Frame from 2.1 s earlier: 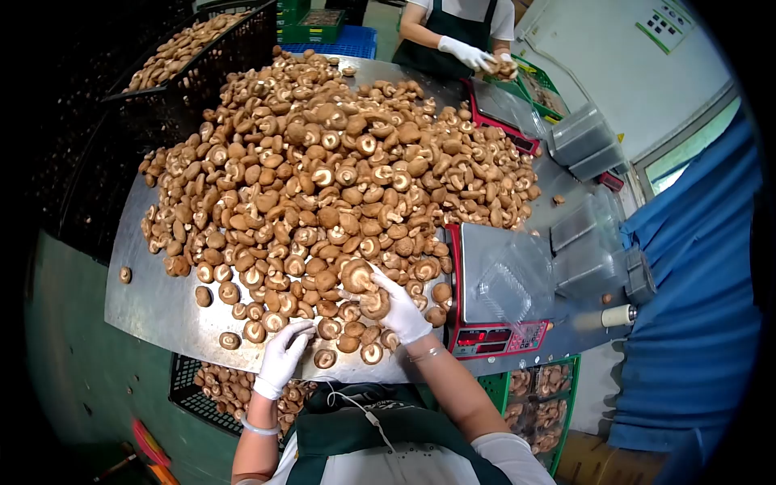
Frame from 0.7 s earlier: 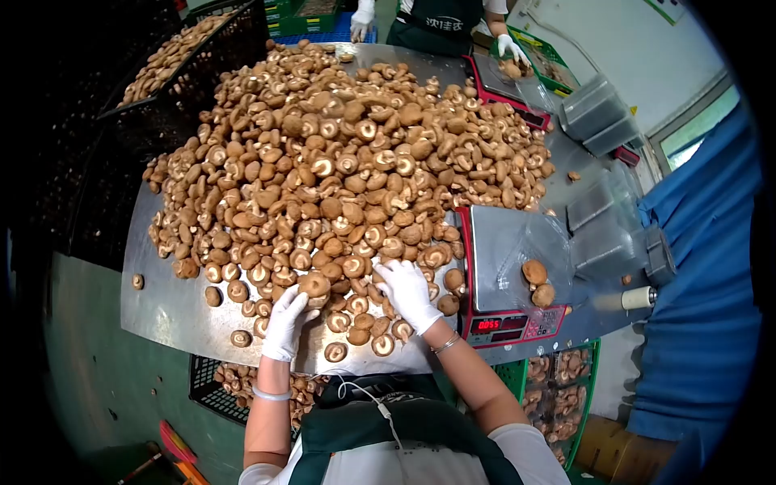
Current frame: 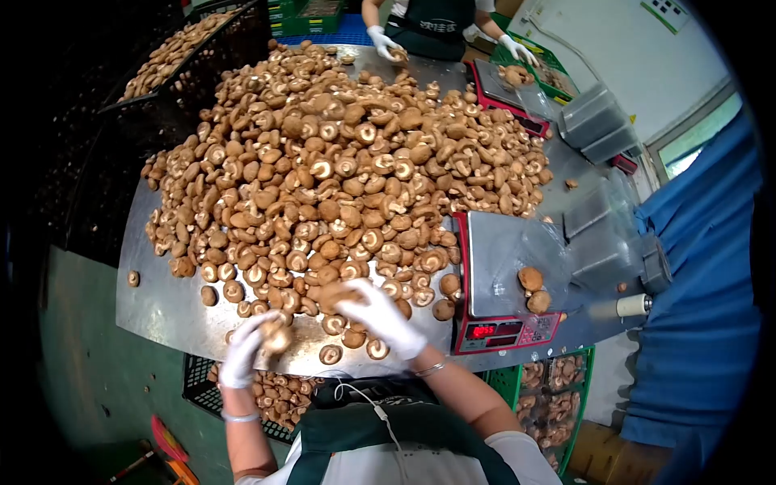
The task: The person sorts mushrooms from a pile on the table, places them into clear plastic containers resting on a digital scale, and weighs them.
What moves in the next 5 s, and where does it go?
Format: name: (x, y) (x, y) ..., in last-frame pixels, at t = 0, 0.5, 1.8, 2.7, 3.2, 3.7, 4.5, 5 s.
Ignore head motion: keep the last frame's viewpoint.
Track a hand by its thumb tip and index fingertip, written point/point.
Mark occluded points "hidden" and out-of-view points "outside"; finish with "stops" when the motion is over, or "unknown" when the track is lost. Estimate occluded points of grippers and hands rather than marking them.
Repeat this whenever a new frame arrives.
brown mushroom: (336, 296) (524, 276) (559, 289) stops
handful of brown mushrooms: hidden hidden hidden hidden hidden (403, 284) (398, 287) (379, 250)
left hand: (263, 330)/(276, 318) (220, 332)/(223, 320) (295, 280)/(258, 255) (323, 313)/(293, 284) (332, 338)/(313, 308) (336, 323)/(319, 295) (257, 354)/(268, 347) (332, 277)/(322, 256)
right hand: (334, 311)/(330, 296) (516, 273)/(517, 265) (310, 251)/(294, 230) (329, 312)/(325, 275) (372, 292)/(377, 255) (401, 274)/(397, 261) (405, 272)/(386, 257) (384, 250)/(382, 230)

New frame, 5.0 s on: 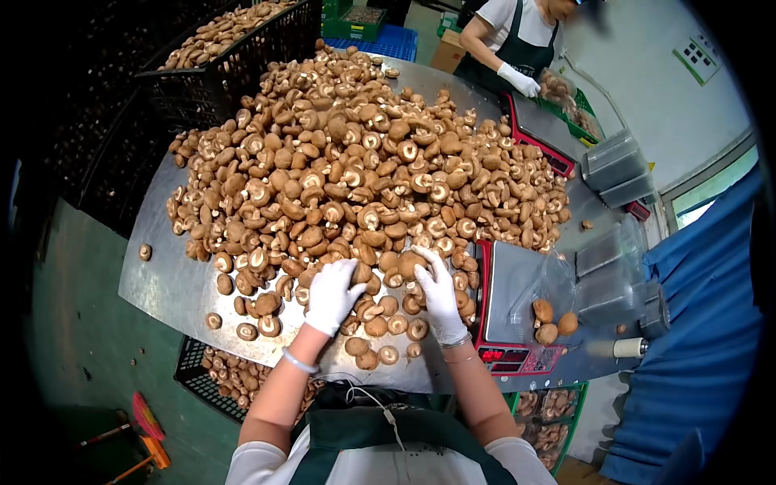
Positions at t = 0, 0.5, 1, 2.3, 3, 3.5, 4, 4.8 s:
handful of brown mushrooms: (412, 267) (379, 225) (360, 260) (348, 288) (410, 305) (488, 318) (573, 325) (543, 312)
handful of brown mushrooms: (358, 274) (336, 311) (268, 313) (266, 294) (317, 302) (437, 298) (557, 308) (443, 350)
left hand: (359, 286)/(353, 264) (323, 302)/(338, 291) (264, 298)/(268, 288) (249, 277)/(265, 264) (323, 307)/(318, 280) (416, 275)/(445, 278) (564, 307)/(556, 288) (446, 356)/(445, 338)
right hand: (417, 267)/(417, 248) (373, 248)/(373, 229) (347, 276)/(354, 262) (357, 298)/(345, 293) (416, 295)/(407, 284) (537, 317)/(511, 296) (615, 329)/(594, 310) (489, 364)/(494, 335)

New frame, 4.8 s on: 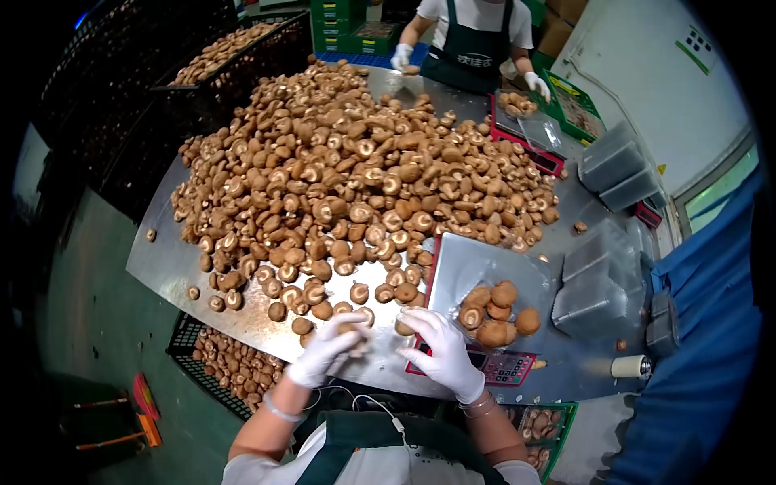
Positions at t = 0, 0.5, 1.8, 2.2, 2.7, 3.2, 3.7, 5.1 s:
clear plastic clamshell container: (495, 303) (495, 303) (495, 303) (495, 303) (492, 303) (473, 305) (509, 373) hidden
round brown mushroom: hidden (283, 294) (395, 286) (329, 281) hidden hidden hidden hidden
left hand: (355, 335)/(363, 320) (287, 306)/(281, 291) (376, 279)/(402, 285) (312, 280)/(337, 281) (223, 313)/(211, 300) (448, 316)/(447, 314) (484, 397)/(492, 393) (307, 356)/(311, 349)
right hand: (398, 351)/(404, 319) (314, 273)/(324, 261) (438, 312)/(454, 292) (537, 324)/(562, 303) (572, 310)/(563, 298) (521, 350)/(521, 344) (553, 422)/(553, 415) (626, 291)/(627, 294)

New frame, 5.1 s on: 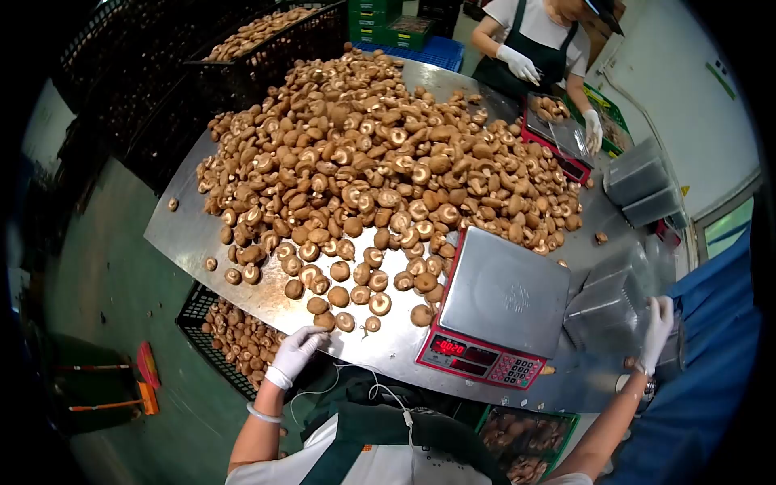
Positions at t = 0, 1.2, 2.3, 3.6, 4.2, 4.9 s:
few small brown mushrooms: hidden (371, 293) (536, 308) (540, 319) stops
left hand: (320, 337)/(325, 331) (302, 311)/(306, 293) (326, 335)/(336, 317) (316, 290)/(322, 283) (403, 162)/(406, 137) (414, 171)/(414, 148)
right hand: (643, 303)/(645, 305) (355, 278)/(352, 278) (510, 299)/(536, 285) (346, 286)/(351, 265) (475, 145)/(490, 141) (462, 162)/(473, 152)

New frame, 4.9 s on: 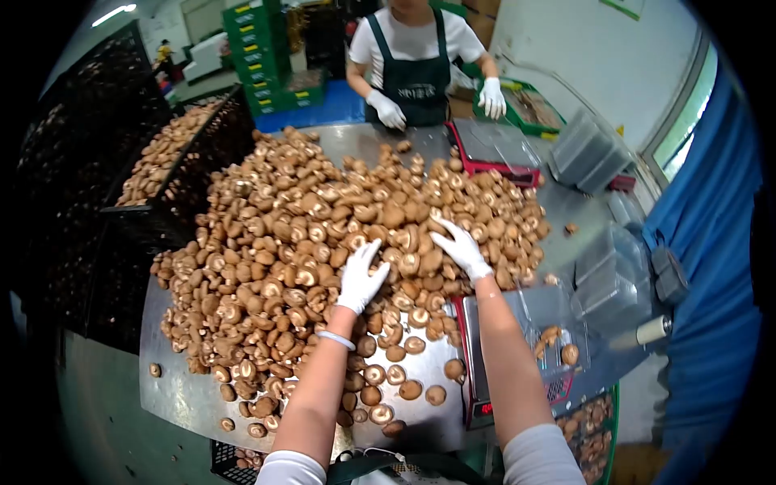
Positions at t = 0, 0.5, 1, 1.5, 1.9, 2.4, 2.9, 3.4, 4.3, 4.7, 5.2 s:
handful of brown mushrooms: hidden hidden hidden (329, 386) (332, 384) (367, 388) (387, 390) (444, 375) hidden hidden hidden
handful of brown mushrooms: hidden hidden hidden hidden hidden (426, 375) (433, 385) (497, 375) (550, 349) (557, 349) (557, 349)
round brown mushroom: hidden hidden hidden hidden hidden hidden hidden hidden hidden (384, 408) (295, 425)
left hand: (388, 267)/(377, 242) (383, 318)/(378, 289) (380, 417)/(383, 397) (332, 396)/(324, 372) (330, 391)/(325, 366) (392, 398)/(390, 393) (393, 384)/(395, 366) (427, 361)/(449, 352) (455, 413)/(453, 402) (377, 414)/(375, 396) (272, 415)/(296, 401)
right hand: (430, 237)/(435, 218) (408, 297)/(414, 275) (399, 411)/(394, 389) (426, 387)/(410, 376) (365, 346)/(371, 320) (425, 390)/(421, 366) (430, 390)/(429, 366) (530, 364)/(508, 351) (573, 352)/(573, 340) (419, 420)/(414, 396) (406, 393)/(408, 373)

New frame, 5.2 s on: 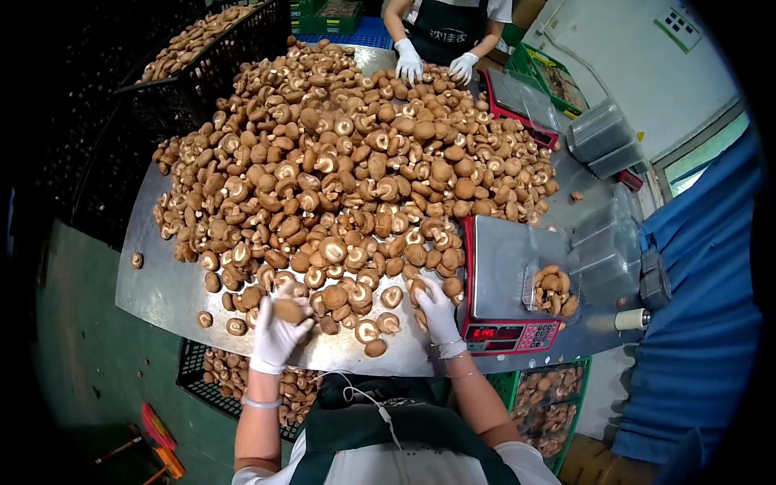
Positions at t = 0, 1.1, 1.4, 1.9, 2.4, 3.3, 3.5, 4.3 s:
bunch of large brown mushrooms: (418, 297) (406, 275) (359, 309) (335, 317) (327, 299) (432, 296) (505, 286) (570, 286)
left hand: (266, 296)/(294, 284) (337, 302)/(342, 282) (354, 303)/(357, 281) (316, 288)/(345, 290) (294, 270)/(332, 271) (432, 271)/(447, 266) (529, 278)/(526, 264) (585, 267)/(580, 262)
right hand: (407, 297)/(411, 278) (400, 280)/(409, 256) (367, 306)/(368, 281) (348, 260)/(357, 227) (405, 255)/(407, 238) (453, 311)/(472, 273) (543, 311)/(567, 284) (585, 291)/(599, 265)

